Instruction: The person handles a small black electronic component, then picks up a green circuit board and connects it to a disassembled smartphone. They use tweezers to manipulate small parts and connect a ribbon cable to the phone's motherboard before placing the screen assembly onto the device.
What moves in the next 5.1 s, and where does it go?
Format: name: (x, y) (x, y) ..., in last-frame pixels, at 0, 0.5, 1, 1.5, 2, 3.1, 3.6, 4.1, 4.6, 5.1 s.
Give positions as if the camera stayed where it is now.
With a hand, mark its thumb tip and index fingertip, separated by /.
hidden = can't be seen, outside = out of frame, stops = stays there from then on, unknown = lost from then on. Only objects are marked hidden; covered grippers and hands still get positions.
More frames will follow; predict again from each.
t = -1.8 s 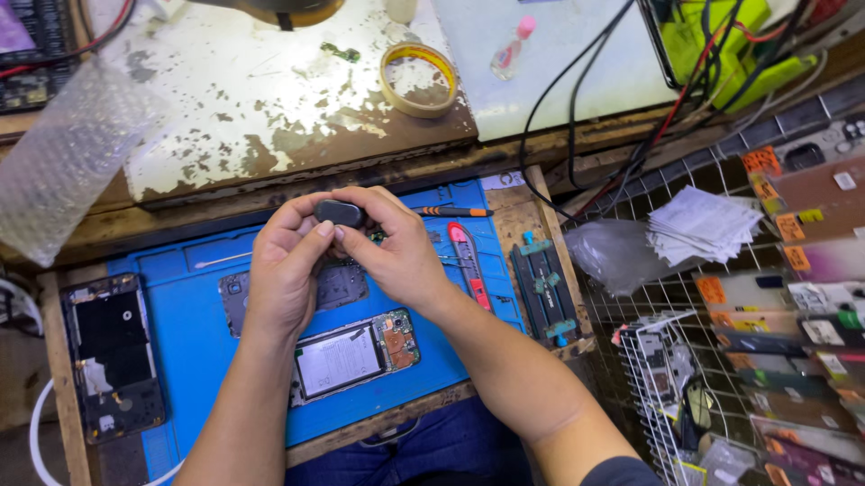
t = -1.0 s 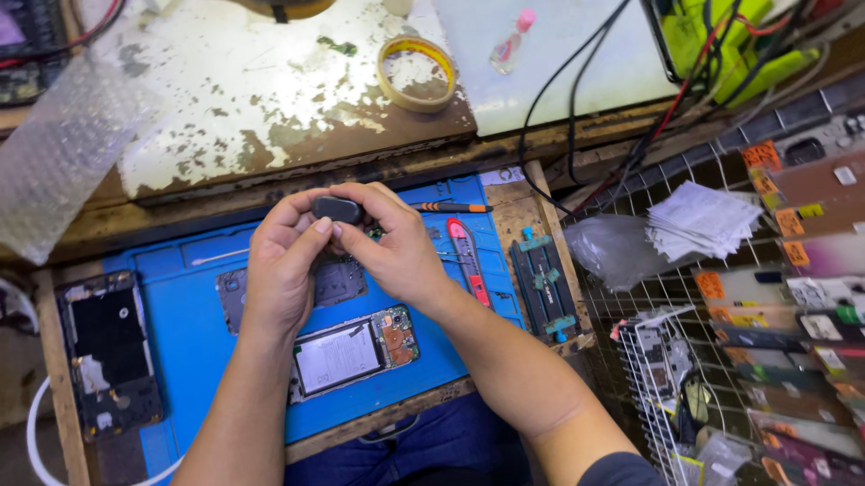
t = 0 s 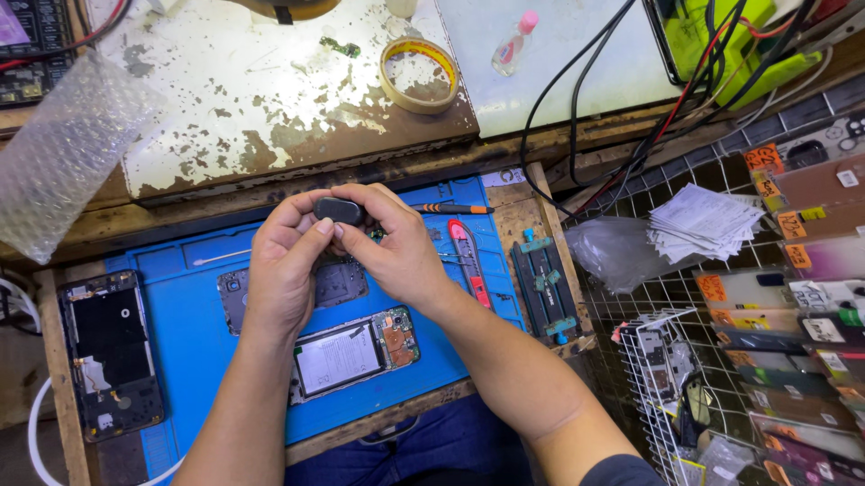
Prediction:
right hand: (339, 228)/(334, 193) (333, 229)/(331, 193) (336, 229)/(333, 193) (337, 229)/(334, 194) (337, 227)/(335, 189) (334, 227)/(331, 191) (337, 225)/(334, 187) (338, 226)/(333, 185) (343, 220)/(339, 183) (352, 209)/(348, 176)

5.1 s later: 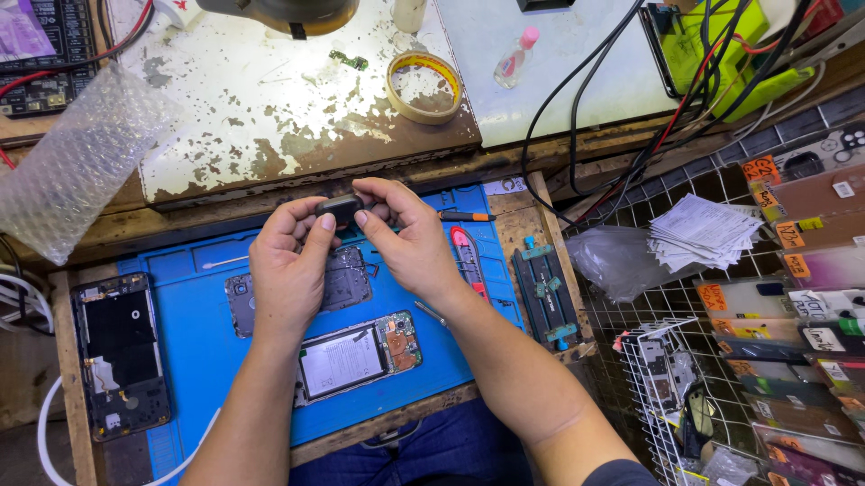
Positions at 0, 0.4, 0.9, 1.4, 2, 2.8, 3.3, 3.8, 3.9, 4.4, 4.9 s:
left hand: (330, 218)/(328, 202) (346, 227)/(336, 206) (345, 226)/(339, 208) (336, 224)/(349, 208) (333, 222)/(336, 203) (329, 224)/(337, 191) (321, 231)/(341, 190) (320, 229)/(346, 194) (322, 229)/(347, 195) (317, 225)/(336, 190) (332, 224)/(324, 189)
right hand: (359, 217)/(355, 185) (361, 219)/(352, 194) (357, 224)/(350, 194) (356, 225)/(350, 194) (350, 227)/(348, 193) (375, 205)/(369, 182) (364, 217)/(354, 197) (355, 228)/(345, 201) (355, 229)/(342, 200) (350, 232)/(339, 201) (343, 239)/(332, 204)

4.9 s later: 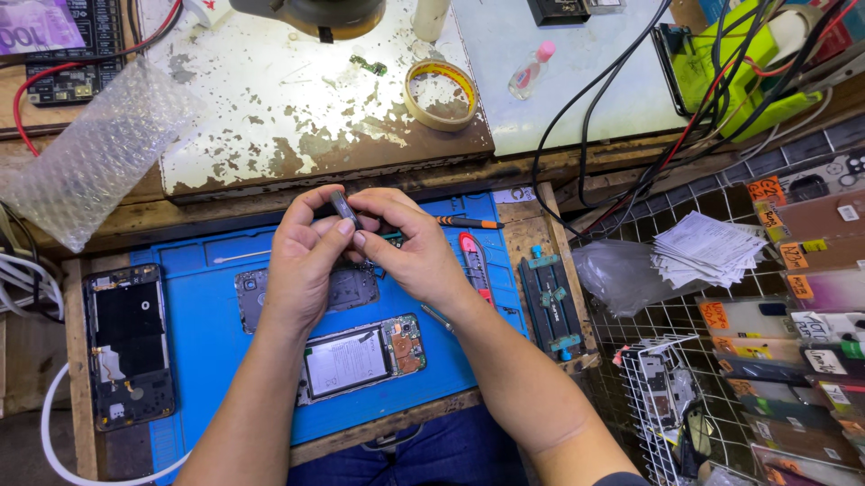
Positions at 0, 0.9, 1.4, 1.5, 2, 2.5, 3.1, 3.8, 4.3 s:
right hand: (358, 239)/(349, 204) (358, 232)/(350, 207) (358, 231)/(350, 206) (358, 232)/(349, 205) (360, 232)/(357, 191) (363, 228)/(362, 181) (368, 226)/(365, 184) (370, 225)/(368, 180) (368, 224)/(363, 186)

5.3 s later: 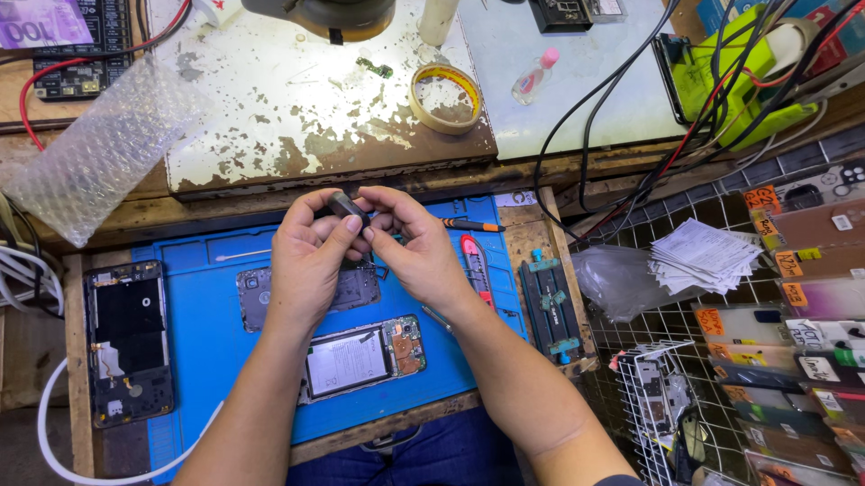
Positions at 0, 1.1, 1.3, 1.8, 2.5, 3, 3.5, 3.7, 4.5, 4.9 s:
right hand: (366, 233)/(362, 192) (373, 225)/(368, 192) (377, 222)/(371, 192) (380, 219)/(376, 189) (374, 226)/(369, 203) stops

